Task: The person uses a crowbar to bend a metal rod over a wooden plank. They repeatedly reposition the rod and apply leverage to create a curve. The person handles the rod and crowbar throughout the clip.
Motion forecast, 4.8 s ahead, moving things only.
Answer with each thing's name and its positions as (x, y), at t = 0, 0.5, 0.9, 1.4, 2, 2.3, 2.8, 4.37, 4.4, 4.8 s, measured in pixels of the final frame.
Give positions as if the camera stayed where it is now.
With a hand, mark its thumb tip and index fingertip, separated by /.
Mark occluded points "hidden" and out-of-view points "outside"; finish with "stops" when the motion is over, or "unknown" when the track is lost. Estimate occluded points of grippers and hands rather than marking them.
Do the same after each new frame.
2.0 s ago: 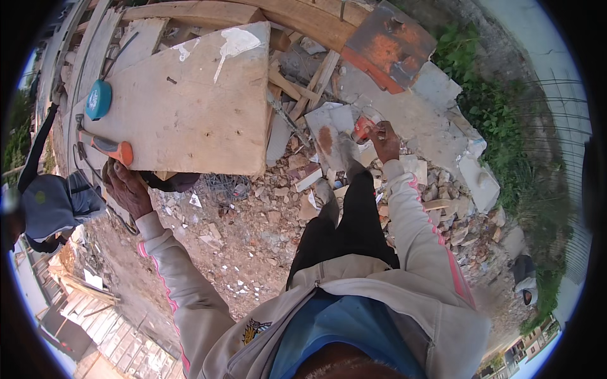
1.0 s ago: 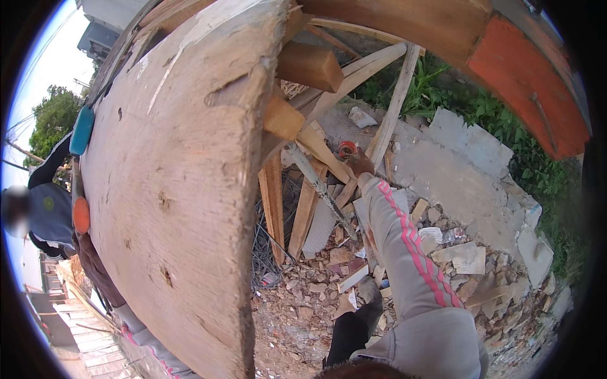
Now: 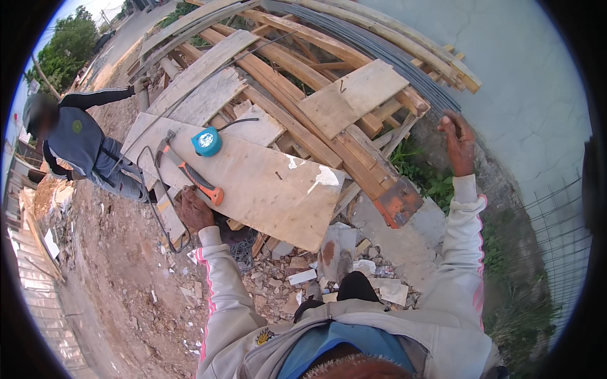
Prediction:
thin steel rod: (197, 88) (197, 88) (197, 93) (212, 64) (399, 119) (395, 178) (386, 157) (235, 310) (234, 306) (247, 309)
left hand: (189, 190)/(192, 187) (196, 188)/(197, 191) (198, 187)/(198, 195) (197, 188)/(196, 195) (193, 183)/(189, 182) (208, 204)/(204, 195) (392, 266)/(395, 246) (281, 341)/(278, 331) (283, 340)/(280, 331) (295, 344)/(297, 336)
right hand: (447, 119)/(443, 112) (239, 63)/(239, 63) (236, 63)/(237, 64) (238, 46)/(244, 46) (469, 235)/(471, 243) (443, 273)/(444, 279) (434, 268)/(436, 275) (314, 243)/(314, 240) (311, 236)/(312, 233) (310, 211)/(310, 204)

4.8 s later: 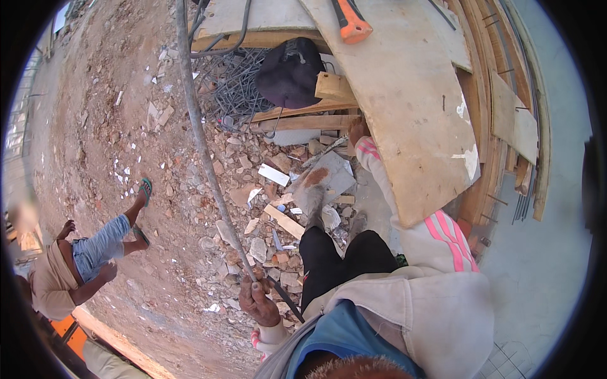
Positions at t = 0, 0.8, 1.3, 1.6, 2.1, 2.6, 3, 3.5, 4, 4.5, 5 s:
thin steel rod: (216, 194) (439, 149) (498, 221) (484, 221) (475, 213) (486, 213) (476, 213) (462, 208) (471, 215) (507, 238) (562, 291)
pale crowbar with blue hooked tip: (332, 147) (368, 218) (416, 232) (432, 233) (459, 235) (472, 241) (465, 238) (465, 235) (466, 240) (459, 241) (544, 242)
left hand: (251, 285)/(257, 273) (375, 263)/(377, 251) (469, 260)/(469, 258) (458, 255)/(458, 253) (452, 249)/(450, 243) (460, 250)/(459, 245) (455, 246)/(453, 241) (443, 242)/(440, 231) (449, 252)/(447, 246) (484, 268)/(480, 266) (553, 304)/(554, 288)
right hand: (349, 134)/(354, 128) (387, 245)/(394, 244) (409, 260)/(413, 259) (424, 259)/(425, 262) (442, 267)/(437, 266) (453, 284)/(448, 281) (450, 286)/(447, 284) (447, 287)/(445, 286) (447, 294)/(445, 294) (433, 295)/(432, 295) (493, 290)/(492, 287)

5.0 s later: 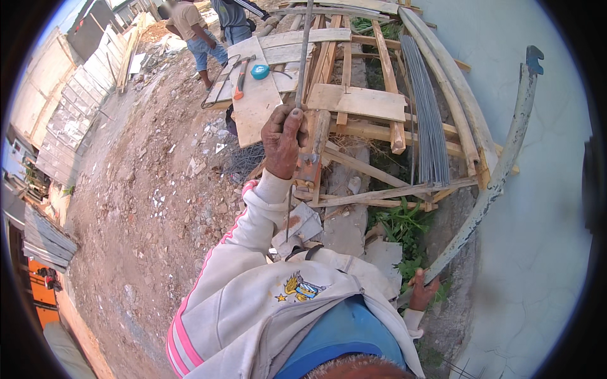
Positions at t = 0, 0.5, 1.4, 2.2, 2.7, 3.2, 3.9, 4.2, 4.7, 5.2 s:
thin steel rod: (299, 99) (302, 119) (263, 150) (249, 168) (249, 170) (266, 169) (267, 166) (275, 168) (268, 169) (264, 179)
pale crowbar with blue hooked tip: (491, 194) (368, 141) (343, 152) (316, 154) (315, 154) (317, 147) (337, 139) (330, 149) (320, 140) (273, 114)
left hand: (294, 111)/(303, 111) (304, 132)/(317, 126) (289, 168)/(298, 159) (273, 182)/(283, 174) (278, 183)/(287, 174) (282, 179)/(291, 171) (280, 173)/(289, 163) (284, 176)/(293, 165) (281, 176)/(289, 168) (279, 184)/(284, 178)
right hand: (420, 271)/(423, 272) (359, 200)/(363, 193) (361, 212)/(372, 207) (344, 207)/(358, 204) (347, 205)/(359, 197) (354, 196)/(367, 187) (363, 191)/(375, 184) (364, 197)/(378, 186) (358, 193)/(370, 180) (280, 167)/(288, 150)

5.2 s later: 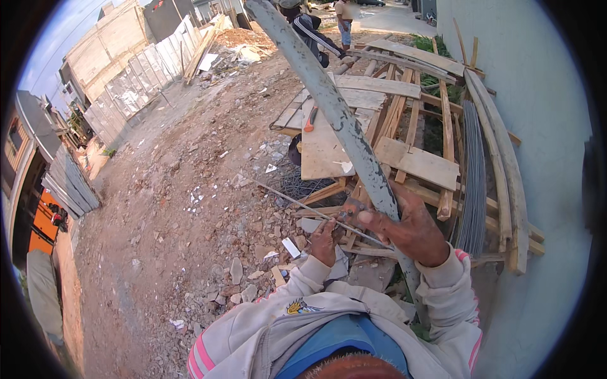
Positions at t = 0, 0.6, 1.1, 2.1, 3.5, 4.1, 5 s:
thin steel rod: (321, 214) (357, 237) (331, 226) (320, 219) (330, 225) (331, 223) (322, 219)
pale crowbar with blue hooked tip: (365, 166) (363, 229) (359, 225) (350, 213) (357, 217) (360, 217) (402, 178)
left hand: (333, 222)/(338, 218) (329, 225)/(333, 220) (326, 226)/(333, 222) (322, 222)/(328, 222) (320, 223)/(328, 218) stops
right hand: (361, 216)/(367, 200) (375, 254)/(386, 242) (373, 251)/(382, 241) (366, 246)/(377, 241) (369, 247)/(382, 241) (373, 248)/(385, 243) (403, 260)/(415, 260)

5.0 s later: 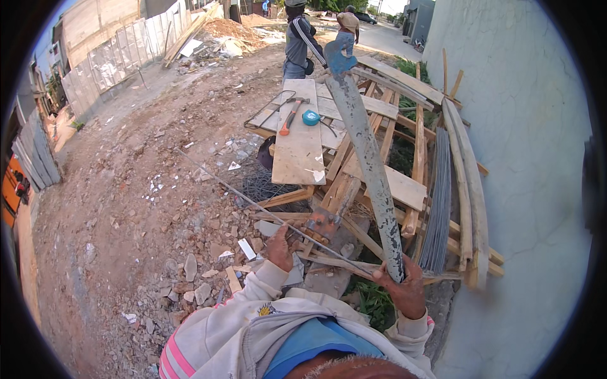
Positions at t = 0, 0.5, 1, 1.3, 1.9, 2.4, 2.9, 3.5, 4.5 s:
thin steel rod: (289, 226) (291, 233) (242, 221) (199, 206) (274, 238) (298, 242) (309, 231) (303, 239) (302, 247)
pale crowbar with blue hooked tip: (379, 194) (512, 296) (511, 320) (428, 376) outside (486, 254) (424, 236) (425, 241) (413, 233)
left hand: (284, 225)/(293, 222) (279, 227)/(284, 225) (239, 219)/(243, 215) (212, 227)/(218, 220) (242, 277)/(244, 268) (289, 257)/(289, 254) (307, 241)/(303, 241) (309, 239)/(306, 237) (315, 235)/(311, 232)
right hand: (375, 272)/(386, 272) (487, 321)/(483, 299) (500, 350)/(505, 312) unknown

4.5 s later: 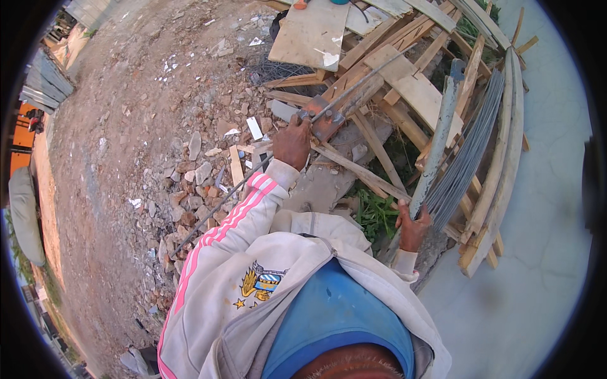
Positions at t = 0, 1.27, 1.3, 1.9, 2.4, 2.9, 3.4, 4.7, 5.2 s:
thin steel rod: (289, 140) (309, 119) (310, 119) (298, 129) (298, 128) (298, 128) (298, 130) stops
pale crowbar with blue hooked tip: (429, 171) (436, 190) (437, 190) (432, 195) (411, 193) (353, 200) (350, 196) (339, 200) (327, 201)
right hand: (403, 200)/(409, 200) (408, 215)/(412, 217) (408, 215)/(412, 217) (403, 221)/(407, 222) (382, 235)/(389, 237) (352, 254)/(354, 256) (358, 247)/(360, 254) (340, 246)/(348, 251) (321, 244)/(326, 250)

